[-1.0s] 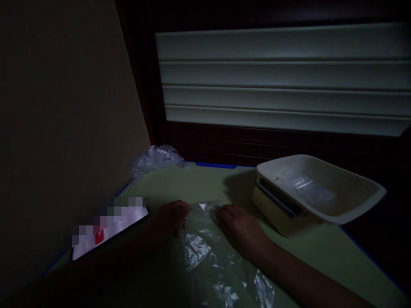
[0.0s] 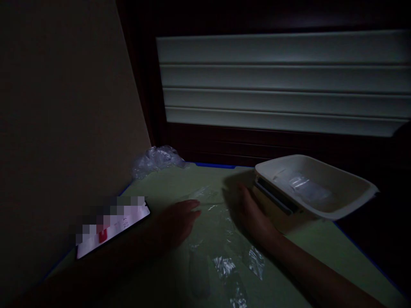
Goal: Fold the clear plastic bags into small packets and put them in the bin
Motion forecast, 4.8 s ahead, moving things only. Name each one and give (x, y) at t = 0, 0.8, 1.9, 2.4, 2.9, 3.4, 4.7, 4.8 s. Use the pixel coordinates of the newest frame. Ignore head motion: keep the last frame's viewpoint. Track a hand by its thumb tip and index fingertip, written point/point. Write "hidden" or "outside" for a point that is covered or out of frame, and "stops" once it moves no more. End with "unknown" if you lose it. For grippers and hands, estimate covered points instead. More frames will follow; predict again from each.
clear plastic glove-shaped bag: (217, 241) (212, 230) (215, 229) (217, 235) (214, 233) stops
right hand: (240, 207)/(237, 187) (219, 211)/(222, 197) (240, 258)/(244, 229) (204, 298)/(208, 280) (208, 273)/(209, 279) (218, 298)/(204, 266) (215, 242)/(210, 227) (218, 239)/(213, 226)

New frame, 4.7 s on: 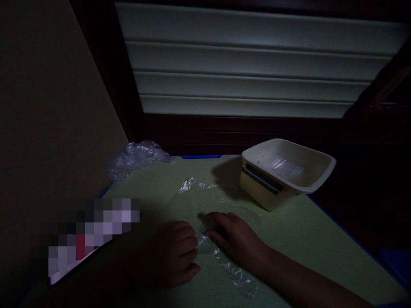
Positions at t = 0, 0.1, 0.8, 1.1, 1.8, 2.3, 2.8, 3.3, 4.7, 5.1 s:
clear plastic glove-shaped bag: (207, 222) (207, 222) (208, 219) (210, 216) (211, 226) (210, 226) (207, 231) (206, 229) (210, 231) (210, 232)
left hand: (200, 263)/(194, 261) (200, 261)/(196, 259) (199, 250)/(203, 242) (207, 269)/(204, 242) (203, 258)/(207, 243) (201, 252)/(208, 243) (200, 246)/(200, 253) (201, 247)/(201, 255) (206, 258)/(201, 262) (204, 260)/(203, 261)
right hand: (210, 233)/(203, 219) (213, 229)/(206, 218) (217, 230)/(212, 232) (211, 277)/(198, 230) (227, 242)/(222, 243) (221, 263)/(219, 273) (221, 273)/(211, 259) (214, 264)/(210, 254) (214, 229)/(212, 234) (222, 246)/(211, 247)

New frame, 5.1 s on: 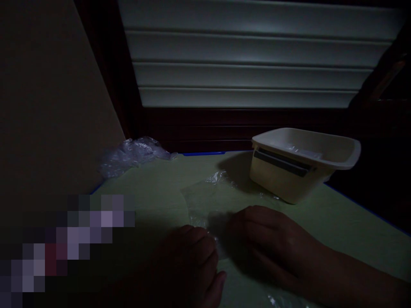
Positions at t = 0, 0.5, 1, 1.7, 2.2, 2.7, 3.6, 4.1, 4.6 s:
clear plastic glove-shaped bag: (223, 229) (223, 224) (223, 220) (220, 227) (223, 233) (224, 232) (225, 231) (224, 231) (220, 231)
left hand: (218, 269)/(217, 270) (218, 267)/(216, 265) (211, 273)/(213, 266) (218, 271)/(213, 273) (215, 263)/(213, 269) (217, 267)/(213, 276) (214, 264)/(211, 278) (214, 266)/(212, 276) unknown
right hand: (243, 245)/(228, 248) (244, 263)/(234, 271) (243, 261)/(208, 240) (235, 258)/(218, 216) (236, 229)/(225, 216) (255, 302)/(248, 303) (256, 289)/(235, 282) (241, 273)/(230, 276) (230, 252)/(232, 249)

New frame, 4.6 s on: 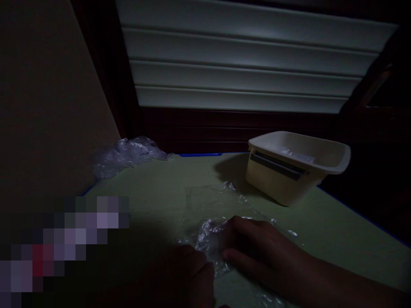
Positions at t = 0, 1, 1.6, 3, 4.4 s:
clear plastic glove-shaped bag: (217, 234) (219, 233) (218, 225) (217, 233) (215, 234)
right hand: (227, 256)/(228, 253) (239, 241)/(228, 248) outside/(207, 242) outside (234, 256)/(232, 272)

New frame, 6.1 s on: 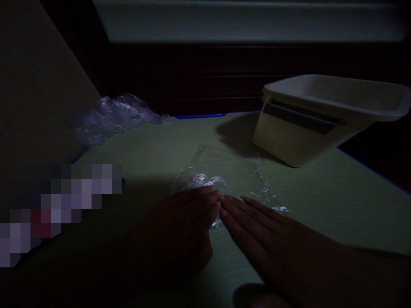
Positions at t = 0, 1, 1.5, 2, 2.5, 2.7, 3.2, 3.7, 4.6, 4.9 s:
clear plastic glove-shaped bag: (222, 186) (221, 187) (219, 192) (217, 200) (219, 203) (219, 203) (219, 197) (218, 197) (214, 185) (213, 183)
left hand: (206, 228)/(224, 212) (219, 232)/(213, 224) (214, 219)/(204, 223) (227, 228)/(211, 227) (228, 233)/(210, 237) (226, 231)/(209, 236) (210, 241)/(215, 248) (220, 233)/(214, 239) (209, 218)/(214, 219) (220, 222)/(214, 228)
right hand: outside/(218, 220) (236, 307)/(212, 222) (243, 192)/(229, 184) (238, 195)/(234, 199) (238, 210)/(237, 213) (248, 254)/(239, 248) (248, 234)/(246, 247) (243, 259)/(229, 234) (235, 212)/(232, 203) (236, 212)/(235, 205)

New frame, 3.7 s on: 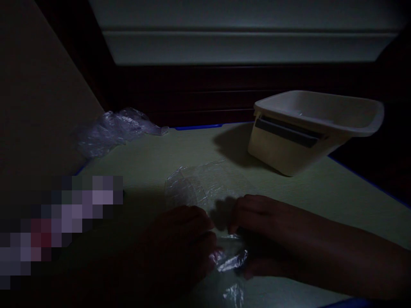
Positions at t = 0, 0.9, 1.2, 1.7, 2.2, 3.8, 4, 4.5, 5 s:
clear plastic glove-shaped bag: (216, 208) (212, 196) (212, 194) (213, 196) (217, 195) (214, 194) (213, 195) (215, 194) (214, 208)
left hand: (218, 245)/(213, 250) (207, 230)/(213, 230) (218, 233)/(213, 239) (220, 238)/(217, 238) (213, 232)/(220, 223) (203, 219)/(206, 205) (201, 214)/(198, 210) (212, 230)/(204, 220) (191, 213)/(199, 195)
right hand: (241, 270)/(227, 245) (233, 223)/(230, 214) (233, 222)/(232, 216) (242, 216)/(241, 222) (235, 254)/(229, 257) (249, 202)/(236, 198) (257, 197)/(244, 193) (229, 234)/(218, 227) (240, 252)/(241, 260)

